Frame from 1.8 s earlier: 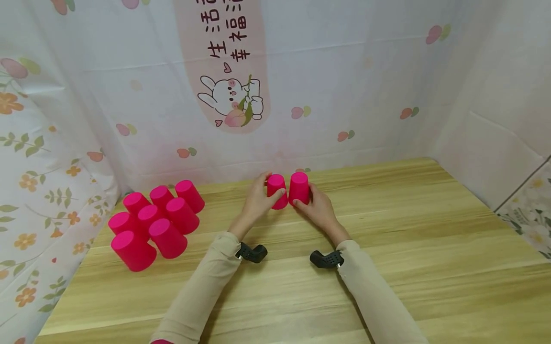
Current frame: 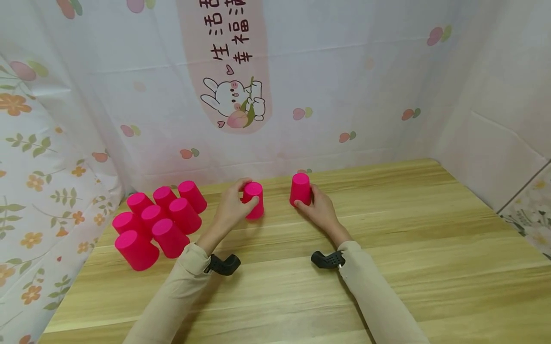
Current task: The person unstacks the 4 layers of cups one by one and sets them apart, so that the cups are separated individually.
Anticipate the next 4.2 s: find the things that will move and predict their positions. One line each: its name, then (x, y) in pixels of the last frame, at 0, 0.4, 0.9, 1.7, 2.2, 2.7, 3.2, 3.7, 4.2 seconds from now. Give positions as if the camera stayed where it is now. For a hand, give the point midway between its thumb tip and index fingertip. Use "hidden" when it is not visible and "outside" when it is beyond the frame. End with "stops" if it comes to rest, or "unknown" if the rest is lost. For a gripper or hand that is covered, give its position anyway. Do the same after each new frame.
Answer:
pink plastic cup: (254, 201) (238, 206) (222, 209) (211, 216) (207, 220) (207, 222) (205, 223) (202, 225) (201, 225)
pink plastic cup: (300, 189) (300, 189) (300, 189) (300, 189) (300, 189) (300, 190) (300, 190) (289, 189) (229, 192)
left hand: (257, 189) (241, 194) (224, 198) (212, 206) (206, 212) (204, 216) (202, 220) (197, 226) (187, 227)

